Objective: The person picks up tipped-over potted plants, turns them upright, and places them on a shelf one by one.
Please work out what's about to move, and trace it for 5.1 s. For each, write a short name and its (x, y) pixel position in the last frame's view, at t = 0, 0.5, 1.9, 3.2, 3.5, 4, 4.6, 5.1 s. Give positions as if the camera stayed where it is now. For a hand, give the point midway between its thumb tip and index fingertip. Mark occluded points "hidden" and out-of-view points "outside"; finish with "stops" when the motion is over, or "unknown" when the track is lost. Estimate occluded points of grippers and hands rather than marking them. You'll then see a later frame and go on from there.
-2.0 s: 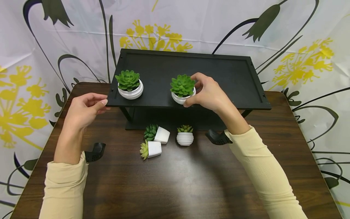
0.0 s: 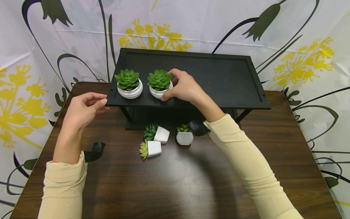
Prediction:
right hand: (157, 87) (156, 88) (173, 100) (184, 128) (185, 133) (181, 138) (180, 139) (183, 137)

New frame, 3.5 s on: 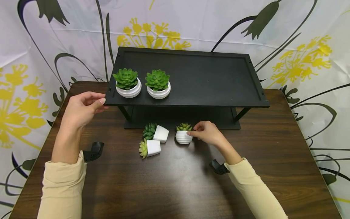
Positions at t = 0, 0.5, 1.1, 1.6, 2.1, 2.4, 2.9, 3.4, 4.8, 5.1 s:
pink succulent in round white pot: (184, 134) (184, 134) (183, 135) (186, 135) (192, 134) (195, 135) (199, 137) (202, 137) (207, 137) (208, 137)
right hand: (184, 132) (180, 137) (179, 138) (182, 136) (188, 136) (191, 136) (193, 138) (197, 138) (200, 139) (202, 140)

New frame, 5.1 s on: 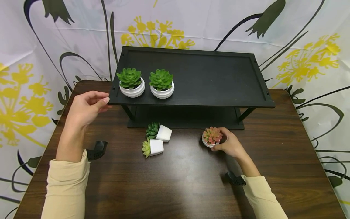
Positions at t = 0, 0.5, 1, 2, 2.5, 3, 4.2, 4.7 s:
pink succulent in round white pot: (212, 137) (216, 135) (219, 133) (223, 126) (223, 120) (224, 114) (214, 95) (208, 88)
right hand: (205, 140) (209, 138) (212, 137) (216, 131) (217, 126) (218, 121) (207, 102) (203, 96)

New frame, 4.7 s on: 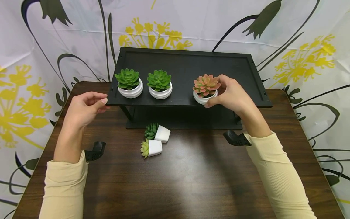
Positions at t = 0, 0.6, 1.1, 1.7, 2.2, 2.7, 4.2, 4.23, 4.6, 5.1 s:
pink succulent in round white pot: (206, 89) (199, 85) (194, 84) (189, 83) stops
right hand: (201, 96) (195, 93) (191, 92) (185, 91) (184, 91) (185, 92) (191, 105) (190, 106) (182, 118) (171, 130)

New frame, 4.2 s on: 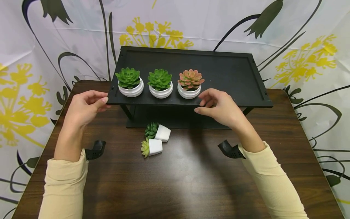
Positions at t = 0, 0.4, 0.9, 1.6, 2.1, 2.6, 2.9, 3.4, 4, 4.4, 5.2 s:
right hand: (191, 105) (182, 118) (171, 129) (160, 138) (151, 145) (147, 146) (146, 146) (147, 147) (146, 147) (147, 149) (150, 150)

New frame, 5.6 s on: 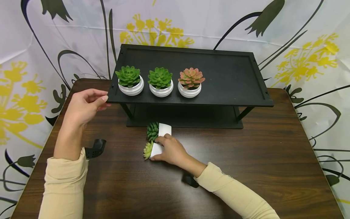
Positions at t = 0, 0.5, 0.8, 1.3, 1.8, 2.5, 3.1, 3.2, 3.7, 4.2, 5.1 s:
yellow-green succulent in square white pot: (154, 151) (153, 151) (154, 151) (156, 151) (162, 151) (172, 150) (172, 150) (173, 150) (178, 147) (186, 141) (198, 135)
right hand: (147, 150) (146, 150) (146, 150) (150, 150) (158, 151) (169, 149) (169, 149) (169, 149) (174, 147) (181, 142) (195, 137)

